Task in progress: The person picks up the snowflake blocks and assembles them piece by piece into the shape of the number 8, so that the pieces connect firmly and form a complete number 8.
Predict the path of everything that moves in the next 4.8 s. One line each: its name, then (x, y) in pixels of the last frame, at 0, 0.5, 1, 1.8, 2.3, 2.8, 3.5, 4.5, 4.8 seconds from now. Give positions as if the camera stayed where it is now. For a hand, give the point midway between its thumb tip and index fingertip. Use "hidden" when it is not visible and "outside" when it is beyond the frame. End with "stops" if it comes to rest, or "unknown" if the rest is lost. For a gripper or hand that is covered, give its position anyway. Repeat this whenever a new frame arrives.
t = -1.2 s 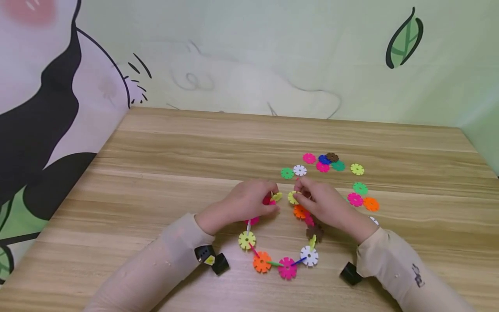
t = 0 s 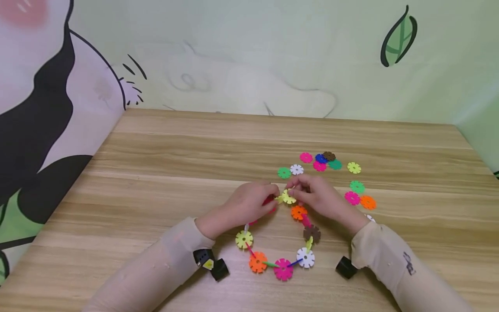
multicolored snowflake block chain: (258, 262) (248, 254) (253, 256) (285, 284) (285, 287) (285, 288) (279, 285) (269, 290) (268, 290)
yellow snowflake block: (288, 197) (288, 195) (284, 189) hidden hidden (270, 204) (275, 206) stops
orange snowflake block: (299, 212) (295, 211) (294, 209) (282, 215) (282, 209) (257, 184) (256, 188) stops
pink snowflake block: (306, 222) (301, 221) (301, 218) (291, 213) (291, 209) (291, 204) (288, 205) stops
yellow snowflake block: (279, 198) (277, 193) (275, 188) hidden hidden (266, 213) hidden hidden hidden
left hand: (273, 197) (275, 193) (273, 188) (282, 213) (282, 208) (263, 183) (275, 205) stops
right hand: (282, 188) (282, 188) (284, 183) (284, 215) (284, 211) (285, 203) (282, 203) (280, 206) (289, 208)

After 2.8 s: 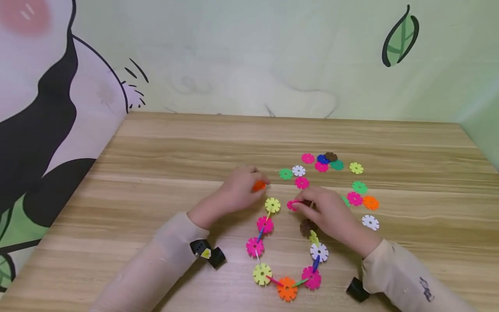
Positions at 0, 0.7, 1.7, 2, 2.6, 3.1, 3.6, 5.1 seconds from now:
multicolored snowflake block chain: (288, 289) (282, 287) (272, 292) (270, 292) (300, 298) (317, 298) (325, 295) (287, 301)
yellow snowflake block: (272, 205) (277, 208) (279, 211) (277, 211) (278, 220) (279, 230) (281, 234) (271, 213)
pink snowflake block: (293, 205) (290, 206) (289, 209) (288, 209) (288, 217) (289, 223) (290, 227) (280, 207)
yellow snowflake block: (268, 215) hidden hidden hidden (267, 232) (271, 242) (275, 245) (266, 221)
left hand: (265, 185) (277, 206) (281, 211) (279, 208) (280, 215) (281, 222) (283, 226) (270, 197)
right hand: (287, 204) (284, 205) (282, 207) (291, 209) (295, 223) (294, 220) (295, 219) (302, 225)

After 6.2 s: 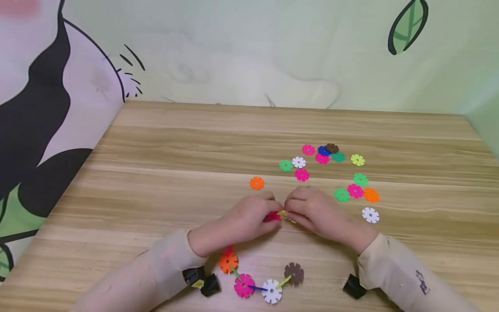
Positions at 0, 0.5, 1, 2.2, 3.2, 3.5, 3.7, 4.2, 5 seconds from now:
multicolored snowflake block chain: (228, 262) (236, 258) (238, 264) (273, 272) (298, 287) (300, 286) (303, 283) (302, 281) (302, 257)
yellow snowflake block: (291, 218) (308, 205) (296, 211) (285, 203) (276, 216) (277, 218) (277, 218) (278, 217) (277, 198)
pink snowflake block: (306, 212) (319, 214) hidden (296, 206) (287, 216) (286, 215) (286, 213) (287, 213) (289, 191)
yellow snowflake block: (282, 214) (297, 199) (282, 211) (274, 205) hidden hidden hidden hidden hidden
left hand: (277, 215) (272, 203) (268, 210) (266, 207) (280, 212) (279, 211) (279, 210) (279, 209) (282, 189)
right hand: (279, 210) (290, 198) (280, 207) (289, 206) (290, 216) (288, 213) (287, 211) (287, 210) (285, 190)

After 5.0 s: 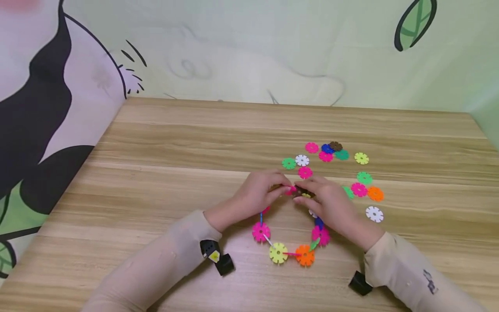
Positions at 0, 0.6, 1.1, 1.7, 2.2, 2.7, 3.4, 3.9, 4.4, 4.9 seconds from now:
multicolored snowflake block chain: (305, 256) (308, 248) (309, 250) (315, 223) (308, 201) (307, 192) stops
yellow snowflake block: (280, 196) (279, 183) (283, 177) (287, 169) (284, 154) (279, 149) stops
pink snowflake block: (292, 190) (293, 186) (293, 185) (298, 168) (295, 154) (289, 148) stops
left hand: (286, 187) (285, 183) (284, 184) (283, 167) (286, 195) (285, 190) (268, 174) stops
right hand: (288, 189) (290, 184) (290, 185) (296, 169) (294, 155) (318, 153) (330, 191) (332, 189) (335, 186) (337, 182)

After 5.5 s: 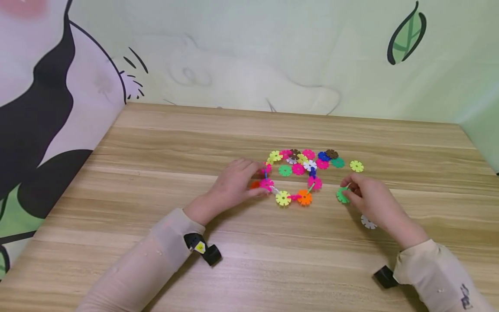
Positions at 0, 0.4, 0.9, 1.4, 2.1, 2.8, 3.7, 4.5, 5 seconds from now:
multicolored snowflake block chain: (305, 198) (305, 198) (306, 196) (307, 195) (309, 194) (309, 193) (305, 189) (306, 176) (306, 176)
yellow snowflake block: (276, 156) (276, 156) (273, 156) (272, 157) (270, 159) (268, 159) (264, 158) (258, 157) (257, 157)
pink snowflake block: (286, 154) (286, 154) (283, 154) (282, 154) (280, 155) (276, 156) (272, 154) (264, 151) (264, 150)
yellow snowflake block: (271, 161) (271, 161) (268, 162) (268, 163) (267, 165) (264, 166) (260, 165) stops
green snowflake block: (343, 195) (342, 192) (322, 196) (304, 205) (303, 205) (303, 204) (299, 200) (305, 187) (307, 187)
left hand: (263, 178) (265, 179) (277, 194) (285, 197) (286, 199) (286, 198) (285, 195) (291, 184) (301, 184)
right hand: (332, 188) (332, 187) (315, 196) (300, 209) (300, 208) (299, 205) (308, 197) (343, 191) (344, 186)

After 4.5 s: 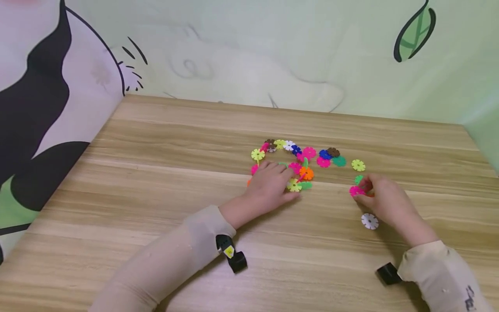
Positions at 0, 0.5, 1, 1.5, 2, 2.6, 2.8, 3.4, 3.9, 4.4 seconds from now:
pink snowflake block: (356, 192) (356, 192) (322, 190) (318, 189) (314, 193) (309, 187) stops
green snowflake block: (359, 179) (359, 179) (359, 179) (359, 179) (359, 179) (362, 178) (362, 178) (366, 178) (339, 181) (319, 194)
left hand: (292, 182) (301, 183) (298, 183) (299, 185) (299, 185) (298, 179) (302, 184) stops
right hand: (344, 191) (345, 186) (313, 184) (309, 185) (305, 186) (340, 172) (348, 176) (350, 176) (332, 180) (312, 194)

